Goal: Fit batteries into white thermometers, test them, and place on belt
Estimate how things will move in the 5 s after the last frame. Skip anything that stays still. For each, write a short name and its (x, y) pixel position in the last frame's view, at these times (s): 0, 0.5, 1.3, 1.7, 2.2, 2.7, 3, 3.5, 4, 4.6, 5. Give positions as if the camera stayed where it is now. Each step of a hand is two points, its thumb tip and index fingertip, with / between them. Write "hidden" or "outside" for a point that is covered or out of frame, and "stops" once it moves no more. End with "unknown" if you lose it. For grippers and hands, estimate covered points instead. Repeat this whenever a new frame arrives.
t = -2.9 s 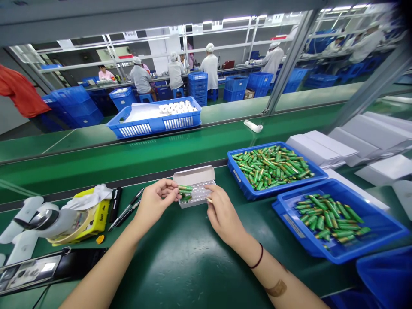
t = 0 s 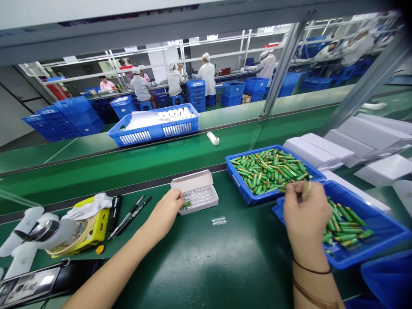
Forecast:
small knife with cream handle: (306, 189) (259, 195) (205, 221) (201, 213) (202, 212) (208, 213) (209, 212) (242, 197) (230, 209) (233, 201) (216, 213)
pair of green batteries: (185, 204) (186, 202) (186, 199) (187, 196) (198, 196) (202, 200) (206, 204) (203, 224) (214, 223) hidden hidden
left hand: (181, 202)/(184, 209) (185, 203)/(186, 208) (189, 202)/(191, 199) (190, 199)/(191, 194) (196, 199)/(194, 190) (200, 207)/(197, 197) (207, 212)/(201, 201) (202, 225)/(201, 225) (190, 205)/(190, 198) (186, 215)/(191, 213) (180, 219)/(186, 218)
right hand: (289, 188)/(295, 193) (252, 193)/(252, 199) (206, 223)/(201, 224) (199, 218)/(193, 210) (202, 214)/(205, 226) (206, 212)/(208, 227) (208, 210)/(209, 226) (233, 200)/(238, 214) (215, 212)/(227, 214) (236, 204)/(235, 211) (219, 216)/(219, 223)

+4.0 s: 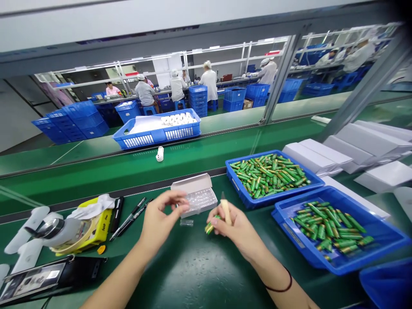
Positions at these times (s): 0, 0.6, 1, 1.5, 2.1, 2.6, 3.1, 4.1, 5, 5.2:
small knife with cream handle: (226, 210) (230, 206) (214, 217) (193, 186) (193, 188) (205, 191) (190, 201) (191, 197) (211, 229) (211, 229)
white thermometer: (160, 154) (160, 154) (160, 154) (160, 154) (160, 154) (160, 154) (129, 138) (139, 109) (150, 178) (155, 180)
left hand: (189, 207)/(189, 201) (185, 217)/(190, 216) (180, 222)/(186, 221) (183, 206)/(188, 210) (166, 174)/(171, 177) (123, 161)/(112, 158) (114, 164)/(109, 165) (139, 125)/(137, 125) (131, 148)/(138, 146) (135, 149)/(141, 146)
right hand: (213, 214)/(225, 217) (234, 207)/(233, 214) (218, 220)/(218, 226) (200, 196)/(195, 195) (197, 195)/(193, 196) (203, 193)/(196, 191) (194, 200)/(186, 203) (189, 201)/(190, 203) (253, 175)/(249, 167) (243, 176)/(238, 174)

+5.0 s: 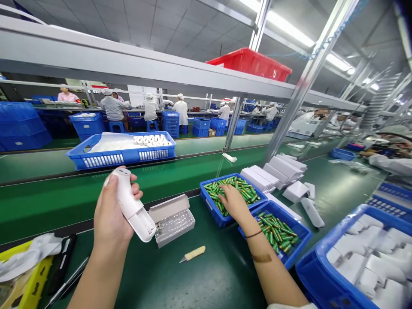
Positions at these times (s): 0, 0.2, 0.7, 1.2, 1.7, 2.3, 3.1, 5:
white thermometer: (132, 204) (126, 206) (123, 207) (124, 213) (129, 204) (138, 206) (123, 199) hidden
pair of green batteries: hidden hidden hidden (176, 198) (148, 210) (163, 210) (147, 212) hidden
left hand: (117, 173)/(125, 170) (121, 174)/(127, 170) (115, 172)/(123, 169) (112, 175)/(122, 168) (118, 178)/(127, 173) (124, 177)/(133, 174) (107, 177)/(116, 172) unknown
right hand: (223, 194)/(219, 188) (215, 196)/(211, 194) (214, 193)/(212, 195) (175, 192)/(176, 188) (151, 217)/(149, 225) (156, 211)/(161, 212) (157, 205)/(163, 210) unknown

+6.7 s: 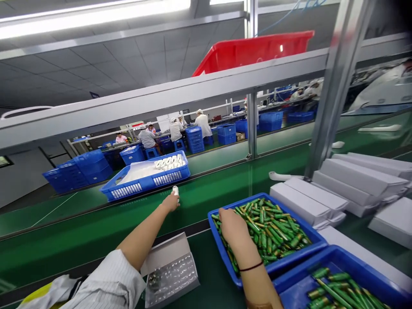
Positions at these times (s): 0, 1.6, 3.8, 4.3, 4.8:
white thermometer: (176, 194) outside hidden hidden hidden
left hand: (182, 202)/(181, 198) (58, 234)/(67, 230) unknown

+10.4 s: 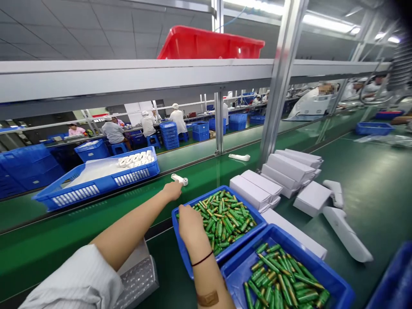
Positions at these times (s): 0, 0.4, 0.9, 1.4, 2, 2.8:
white thermometer: (180, 179) (174, 179) (159, 187) outside outside outside
pair of green batteries: hidden hidden hidden (114, 220) outside outside
left hand: (183, 193)/(183, 187) (184, 189)/(182, 185) (156, 179)/(155, 175) outside outside outside
right hand: (184, 217)/(179, 213) (184, 212)/(178, 213) (184, 206)/(177, 197) (111, 220)/(117, 204) outside outside

